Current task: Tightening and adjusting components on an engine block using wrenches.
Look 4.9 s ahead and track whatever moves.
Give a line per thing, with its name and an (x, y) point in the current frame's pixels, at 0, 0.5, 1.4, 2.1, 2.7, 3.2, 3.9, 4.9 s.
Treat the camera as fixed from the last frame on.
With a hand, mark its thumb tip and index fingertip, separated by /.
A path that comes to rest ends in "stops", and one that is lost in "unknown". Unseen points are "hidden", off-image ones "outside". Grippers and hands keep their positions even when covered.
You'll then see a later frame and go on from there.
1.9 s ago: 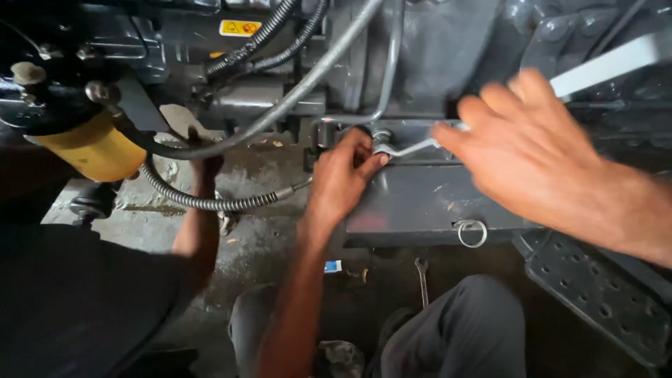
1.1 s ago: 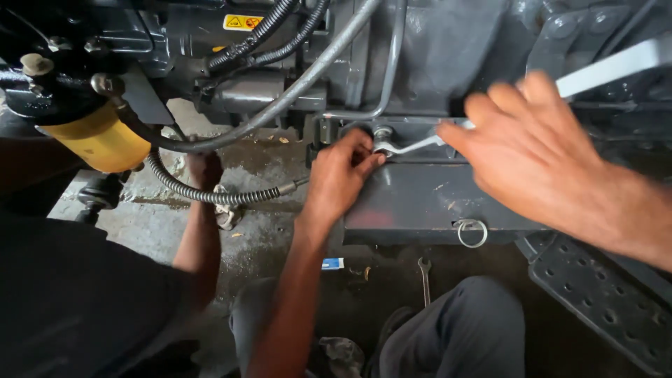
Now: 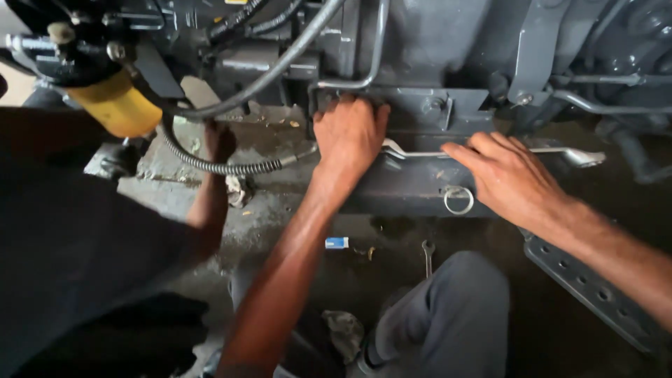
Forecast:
long silver double-ended ring wrench: (489, 153) (488, 164) (478, 159) (478, 159) (478, 159) (478, 159) (459, 130) (449, 42)
left hand: (386, 109)/(367, 114) (390, 107)/(368, 114) (390, 115)/(365, 106) (342, 120)/(354, 120) (329, 154)/(356, 151) (326, 145)/(329, 136) (345, 102)/(345, 105) (364, 121)/(345, 115)
right hand: (481, 175)/(448, 148) (466, 176)/(444, 157) (405, 112)/(403, 105) (345, 111)/(384, 121) (354, 115)/(383, 125) (387, 107)/(406, 119) (470, 128)/(466, 110) (431, 28)/(425, 23)

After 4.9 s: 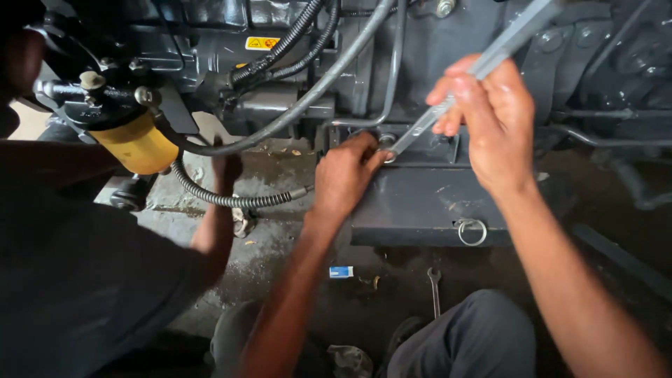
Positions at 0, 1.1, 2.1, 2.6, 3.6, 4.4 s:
long silver double-ended ring wrench: (470, 80) (506, 165) (429, 94) (513, 161) (479, 104) (485, 103)
left hand: (392, 154)/(373, 148) (397, 170)/(379, 166) (401, 175)/(383, 164) (402, 177)/(385, 161) (402, 175)/(381, 165) (402, 176)/(385, 167)
right hand: (465, 76)/(458, 71) (537, 142)/(515, 152) (431, 70)/(440, 66) (549, 146)/(529, 152) (489, 73)/(490, 69) (494, 70)/(494, 70)

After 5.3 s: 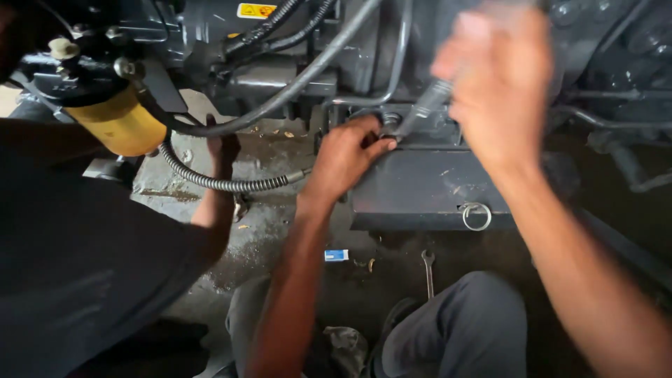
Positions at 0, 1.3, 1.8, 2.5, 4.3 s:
long silver double-ended ring wrench: (454, 71) (506, 140) (375, 51) (532, 84) (428, 91)
right hand: (475, 19)/(476, 18) (560, 118)/(535, 126) (347, 32)/(373, 37) (511, 79)/(508, 82) (475, 64)/(459, 73)

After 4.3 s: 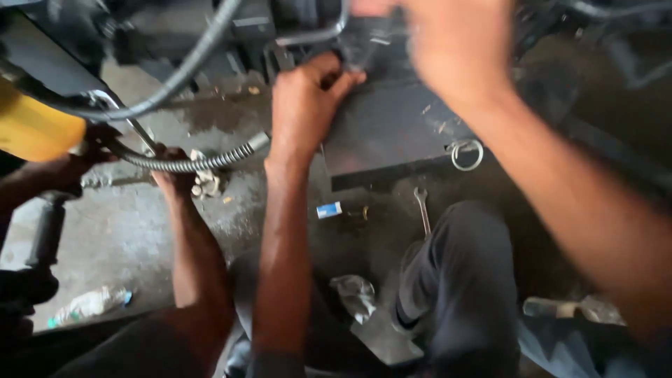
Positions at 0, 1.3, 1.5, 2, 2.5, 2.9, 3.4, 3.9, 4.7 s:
long silver double-ended ring wrench: (394, 13) (466, 42) (504, 0) (484, 42) outside (509, 21) outside outside (515, 38)
left hand: (362, 76)/(335, 77) (352, 79)/(326, 81) (355, 87)/(328, 84) (351, 80)/(327, 87) (346, 86)/(334, 78) (358, 94)/(333, 85) (348, 84)/(327, 84) (350, 88)/(335, 79) (357, 96)/(335, 93)
right hand: outside outside/(491, 16) outside (548, 15)/(495, 29) outside outside/(519, 10) outside outside outside/(596, 17)

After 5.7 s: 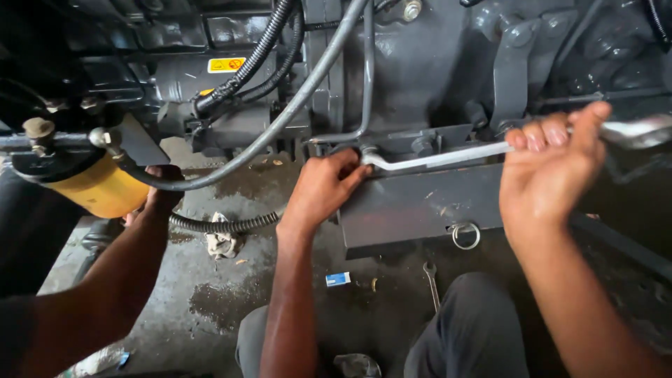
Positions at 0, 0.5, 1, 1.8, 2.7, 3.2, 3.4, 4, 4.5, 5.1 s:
long silver double-ended ring wrench: (509, 146) (358, 84) (475, 83) (495, 168) (447, 81) (470, 159) (478, 162) (449, 83) (476, 171) (498, 88)
left hand: (371, 172)/(358, 167) (372, 171)/(351, 174) (361, 162)/(346, 159) (376, 165)/(359, 164) (375, 154)/(354, 161) (371, 160)/(359, 160) (376, 165)/(358, 165) (384, 169)/(363, 168) (379, 164)/(361, 159) (385, 161)/(363, 163)
right hand: (612, 108)/(573, 127) (322, 13)/(337, 56) unknown

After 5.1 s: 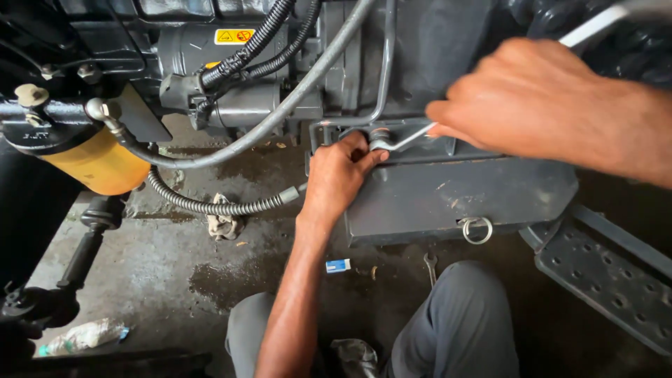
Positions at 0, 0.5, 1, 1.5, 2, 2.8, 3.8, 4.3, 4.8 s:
long silver double-ended ring wrench: (504, 86) (514, 152) (392, 304) (328, 296) stops
left hand: (385, 155)/(363, 156) (384, 169)/(368, 163) (326, 185)/(354, 184) (341, 186)/(355, 178) (337, 178)/(348, 163) (335, 186)/(356, 183) (308, 185)/(331, 178) (288, 179)/(295, 165) (286, 171)/(293, 157)
right hand: (444, 142)/(465, 117) (467, 173)/(489, 162) (396, 307)/(399, 308) (373, 189)/(397, 194) (348, 152)/(375, 156) (350, 139)/(374, 156) (349, 169)/(371, 165) (379, 238)/(373, 237) (374, 211)/(357, 196)

